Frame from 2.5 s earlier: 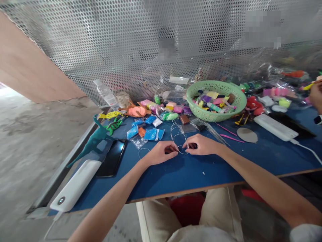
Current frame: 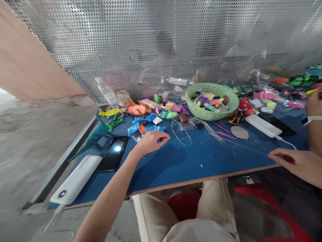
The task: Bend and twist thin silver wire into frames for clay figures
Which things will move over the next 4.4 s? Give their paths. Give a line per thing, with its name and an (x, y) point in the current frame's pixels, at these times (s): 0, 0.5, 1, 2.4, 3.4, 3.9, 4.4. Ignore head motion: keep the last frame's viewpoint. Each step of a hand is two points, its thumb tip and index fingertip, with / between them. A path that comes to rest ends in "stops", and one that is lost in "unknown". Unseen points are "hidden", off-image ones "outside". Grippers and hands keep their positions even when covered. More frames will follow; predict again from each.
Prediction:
ladder-shaped oval wire frame: (181, 132) (181, 132) (181, 132) (181, 132) (174, 127) stops
long straight silver wire: hidden hidden (201, 120) (211, 138) (211, 114) (203, 110) (203, 114)
left hand: (167, 138)/(170, 139) (179, 133)/(182, 130) (183, 145)/(185, 137) (174, 141)/(172, 136) (179, 145)/(179, 142) (180, 145)/(180, 143) (180, 145)/(181, 144)

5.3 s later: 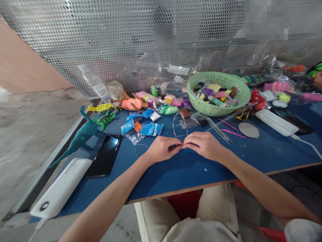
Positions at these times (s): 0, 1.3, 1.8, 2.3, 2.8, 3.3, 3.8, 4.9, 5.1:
ladder-shaped oval wire frame: (180, 128) (179, 129) (184, 133) (183, 145) (182, 146) (178, 149) (180, 156) (181, 150) (179, 151)
long straight silver wire: (184, 122) (206, 130) (207, 135) stops
left hand: (182, 148)/(183, 146) (169, 125)/(169, 119) (173, 127)/(176, 125) (173, 133)/(174, 130) (174, 132)/(174, 131) (171, 130)/(174, 129) (178, 134)/(179, 136) (175, 129)/(175, 133) (175, 129)/(176, 132)
right hand: (185, 147)/(183, 147) (204, 133)/(214, 139) (183, 124)/(179, 121) (181, 131)/(179, 129) (179, 132)/(178, 130) (183, 136)/(179, 133) (182, 128)/(182, 126) (183, 131)/(178, 130) (182, 133)/(178, 131)

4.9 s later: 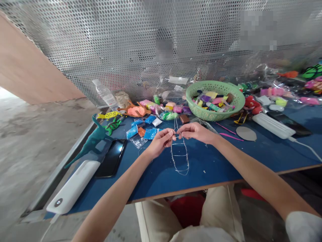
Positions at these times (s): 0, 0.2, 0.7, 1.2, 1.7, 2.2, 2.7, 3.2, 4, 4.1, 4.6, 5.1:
ladder-shaped oval wire frame: (179, 151) (178, 152) (175, 151) (176, 143) (175, 137) (175, 137) (175, 137) (176, 135) (181, 135) (181, 135) (181, 135) (179, 134)
long straight silver wire: (205, 138) (205, 138) (205, 138) (205, 138) (205, 138) (200, 129) (180, 146) (179, 150) (184, 128) (183, 128) (194, 117) (211, 101)
left hand: (174, 132)/(174, 136) (174, 132)/(175, 135) (171, 130)/(173, 131) (170, 128)/(171, 128) (158, 130)/(157, 127) (170, 151)/(168, 146) (174, 151)/(170, 151) (177, 148)/(176, 146) (171, 142)/(171, 140) (177, 147)/(179, 142) (180, 146)/(181, 144) (180, 144)/(180, 141)
right hand: (181, 134)/(177, 133) (180, 136)/(178, 134) (181, 141)/(177, 132) (180, 132)/(176, 126) (196, 129)/(208, 133) (195, 124)/(194, 129) (184, 148)/(182, 142) (182, 146)/(182, 142) (192, 121)/(186, 125) (190, 123)/(185, 126) (193, 129)/(190, 130) (188, 139)/(189, 136)

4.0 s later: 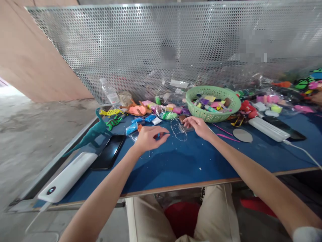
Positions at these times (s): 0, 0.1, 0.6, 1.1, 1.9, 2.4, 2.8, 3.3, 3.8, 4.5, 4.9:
long straight silver wire: (181, 125) (181, 125) (191, 114) (207, 98) (184, 107) (187, 106) (185, 107) (182, 108) (180, 108) (177, 108) (180, 107)
left hand: (168, 136)/(169, 135) (174, 141)/(176, 136) (177, 141)/(178, 140) (177, 139)/(177, 138) (175, 139)/(175, 137) (176, 141)/(175, 138) (178, 144)/(175, 138) stops
right hand: (189, 119)/(184, 122) (188, 120)/(183, 124) (190, 127)/(187, 129) (185, 133)/(186, 131) (181, 140)/(179, 134) (179, 138)/(179, 134) (179, 139)/(178, 134) (179, 137)/(177, 136) stops

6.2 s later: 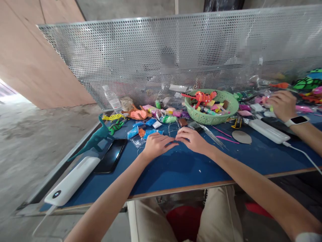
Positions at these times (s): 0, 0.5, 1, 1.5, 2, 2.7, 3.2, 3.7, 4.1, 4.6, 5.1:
long straight silver wire: (177, 121) (177, 123) (173, 126) (170, 128) (164, 125) (171, 127) (177, 123) (186, 117) (188, 115) (191, 115) (191, 117)
left hand: (175, 145)/(173, 141) (173, 139)/(172, 138) (175, 142)/(174, 139) (173, 138)/(173, 138) (175, 139)/(174, 138) stops
right hand: (178, 139)/(175, 141) (178, 137)/(177, 138) (177, 137)/(177, 139) (176, 137)/(177, 138) (180, 133)/(177, 135) (175, 132)/(174, 135) (177, 132)/(175, 134) stops

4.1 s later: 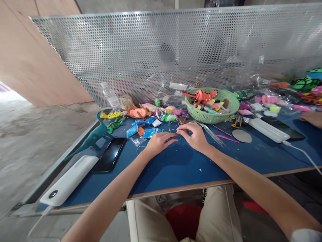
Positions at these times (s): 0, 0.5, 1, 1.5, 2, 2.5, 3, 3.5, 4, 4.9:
long straight silver wire: (189, 113) (192, 113) (192, 115) (190, 119) (189, 119) (189, 115) (189, 116) (189, 110) (186, 111) (179, 110)
right hand: (178, 131)/(178, 132) (178, 133)/(178, 132) (178, 133)/(178, 133) (178, 133)/(178, 133) (179, 133)/(177, 133) (179, 133)/(178, 133) (178, 132)/(177, 132) (179, 131)/(179, 127) (178, 132)/(179, 129) (176, 138)/(175, 132)

